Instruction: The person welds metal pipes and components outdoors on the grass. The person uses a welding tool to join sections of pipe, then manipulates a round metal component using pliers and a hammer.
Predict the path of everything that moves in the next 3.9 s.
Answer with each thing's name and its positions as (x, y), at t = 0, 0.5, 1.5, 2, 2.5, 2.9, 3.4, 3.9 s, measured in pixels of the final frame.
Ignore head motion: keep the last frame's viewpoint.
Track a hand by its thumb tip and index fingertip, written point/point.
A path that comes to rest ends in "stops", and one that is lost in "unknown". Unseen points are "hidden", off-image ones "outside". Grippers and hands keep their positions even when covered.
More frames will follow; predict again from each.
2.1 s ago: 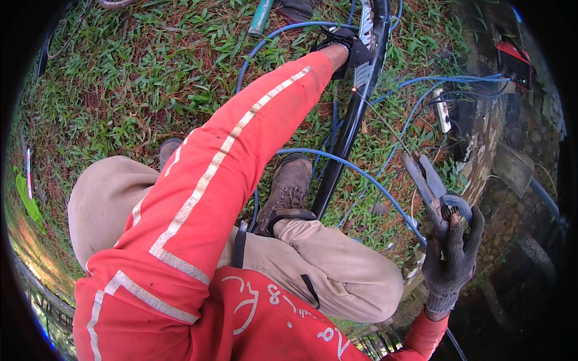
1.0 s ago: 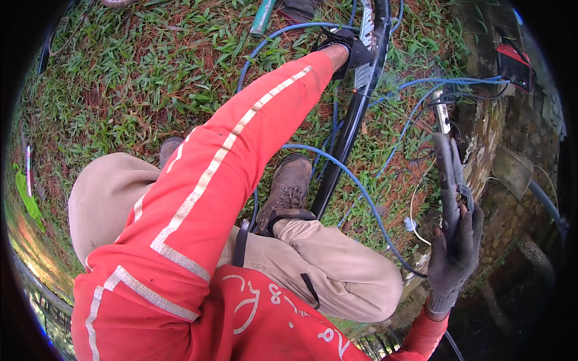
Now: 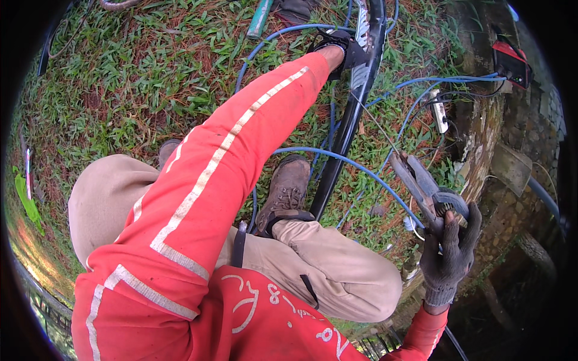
welding electrode holder: (426, 195) (425, 195) (426, 195) (428, 193) (430, 189) (447, 184) (432, 193) (432, 193)
left hand: (363, 56)/(349, 51) (350, 69)/(338, 63) (358, 58)/(347, 51) (358, 58)/(347, 51) (362, 55)/(346, 52) (359, 63)/(345, 53) (359, 59)/(347, 53) unknown
right hand: (440, 233)/(450, 208) (438, 234)/(450, 208) (440, 232)/(452, 206) (442, 233)/(453, 205) (443, 232)/(455, 203) (444, 226)/(461, 198) (441, 233)/(455, 206) (439, 231)/(454, 205)

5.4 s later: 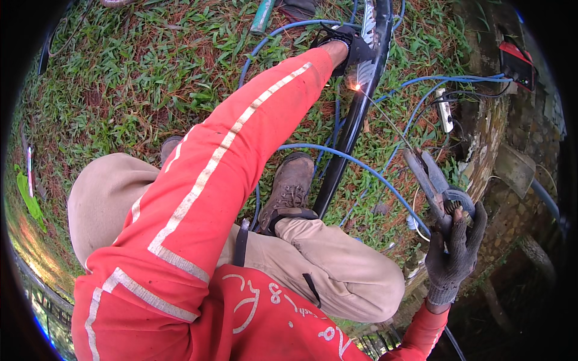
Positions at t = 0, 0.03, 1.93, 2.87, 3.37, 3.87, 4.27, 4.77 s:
welding electrode holder: (436, 194) (434, 195) (457, 239) (397, 176) (386, 170) stops
left hand: (368, 62)/(357, 60) (366, 56)/(355, 53) (378, 69)/(363, 67) (350, 71)/(363, 64) (353, 75)/(365, 63) (362, 72)/(367, 68) (352, 72)/(361, 69) (375, 69)/(369, 70)
right hand: (441, 237)/(456, 211) (442, 234)/(457, 208) (433, 254)/(456, 251) (383, 170)/(379, 169) (369, 165)/(367, 166) stops

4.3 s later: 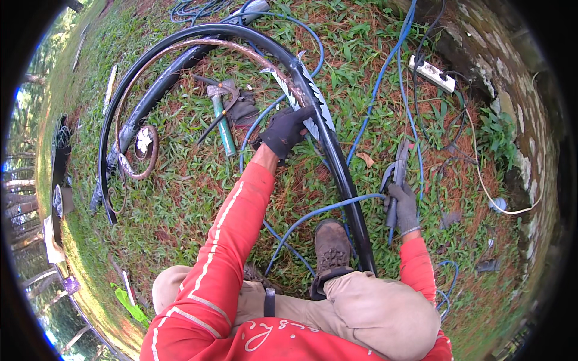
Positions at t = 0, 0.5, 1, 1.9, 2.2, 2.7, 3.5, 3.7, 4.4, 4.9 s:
long-handled pincer pliers: (223, 101) (223, 101) (223, 101) (224, 96) (209, 91) (320, 76) (360, 171) (361, 167) (321, 187) (322, 186)
left hand: (309, 125)/(315, 116) (314, 109)/(315, 112) (312, 112)/(312, 114) (233, 116)/(229, 112) (214, 93)/(211, 100) (299, 87)/(308, 90) (286, 119)/(282, 122) (292, 129)/(303, 99) (315, 106)/(322, 101) (314, 104)/(321, 99)
right hand: (393, 185)/(394, 187) (394, 186)/(394, 188) (394, 187)/(394, 189) (392, 184)/(401, 183) (411, 159)/(424, 150) (311, 119)/(302, 107) (360, 174)/(360, 168) (362, 182)/(360, 175) (323, 196)/(323, 193) (324, 196)/(324, 191)

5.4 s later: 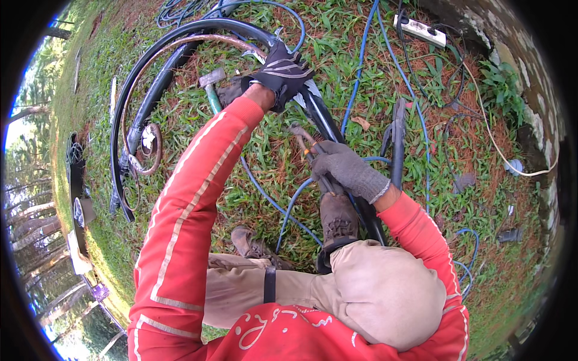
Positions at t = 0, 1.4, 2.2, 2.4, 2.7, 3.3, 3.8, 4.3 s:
welding electrode holder: (397, 140) (397, 140) (397, 140) (397, 140) (398, 143) (437, 99) hidden hidden
long-handled pincer pliers: (312, 153) (305, 147) (250, 150) (227, 158) (208, 170) (150, 231) (85, 315) (54, 251)
left hand: (305, 78)/(314, 72) (294, 75)/(304, 61) (264, 147)/(263, 144) (243, 162)/(237, 154) (219, 175)/(218, 176) (159, 232)/(161, 237) (92, 321)/(97, 327) (62, 264)/(66, 265)
right hand: (315, 168)/(312, 158) (316, 170)/(311, 148) (340, 149)/(340, 133) (400, 140)/(416, 123) (395, 157)/(398, 155) (429, 140)/(434, 130) unknown

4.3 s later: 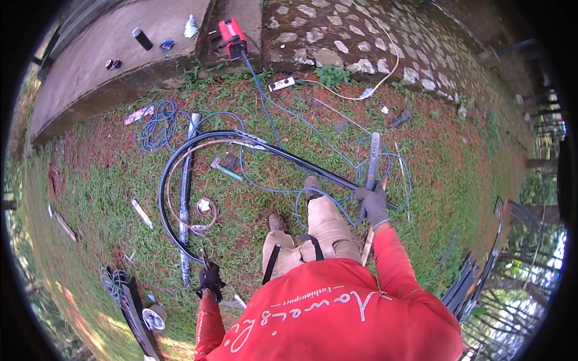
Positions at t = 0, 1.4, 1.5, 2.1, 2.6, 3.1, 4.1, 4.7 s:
welding electrode holder: (371, 173) (366, 316) (364, 311) (419, 275) (402, 272) (401, 235) (388, 231) (388, 231)
long-handled pincer pliers: (207, 265) (278, 151) (297, 155) (364, 143) (412, 146) (410, 175) (392, 190) (392, 190)
left hand: (218, 263)/(219, 265) (294, 165)/(290, 168) (307, 166)/(301, 169) (367, 155)/(366, 156) (414, 157)/(412, 153) (410, 177)/(411, 176) (395, 154)/(403, 145) (358, 94)/(355, 86)
right hand: (362, 190)/(367, 185) (345, 319)/(359, 324) (340, 308)/(345, 314) (399, 277)/(399, 282) (379, 273)/(379, 278) (382, 241)/(388, 244) (376, 239)/(380, 244) (397, 256)/(402, 256)

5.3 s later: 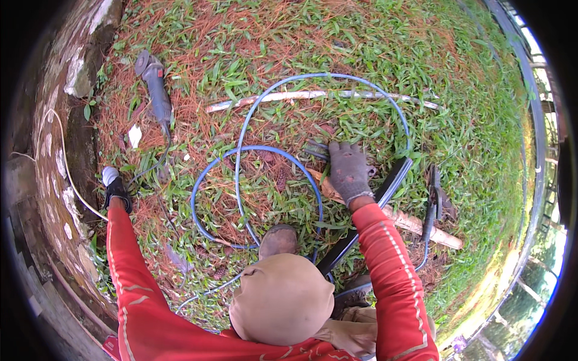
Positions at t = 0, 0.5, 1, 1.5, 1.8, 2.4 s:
long-handled pincer pliers: (339, 159) (377, 165) (489, 244) (489, 239) (485, 222) (489, 214)
round silver metal finial: (111, 178) (134, 120) (446, 59) (484, 158) (457, 139) (465, 153)
left hand: (116, 173)/(112, 174) (117, 131)/(109, 123) (431, 6)/(457, 33) (490, 121)/(499, 143) (449, 106)/(483, 126) (461, 116)/(484, 134)
right hand: (335, 159)/(335, 148) (366, 167)/(375, 149) (472, 260)/(503, 237) (479, 286)/(501, 263) (458, 275)/(490, 267) (477, 255)/(500, 234)

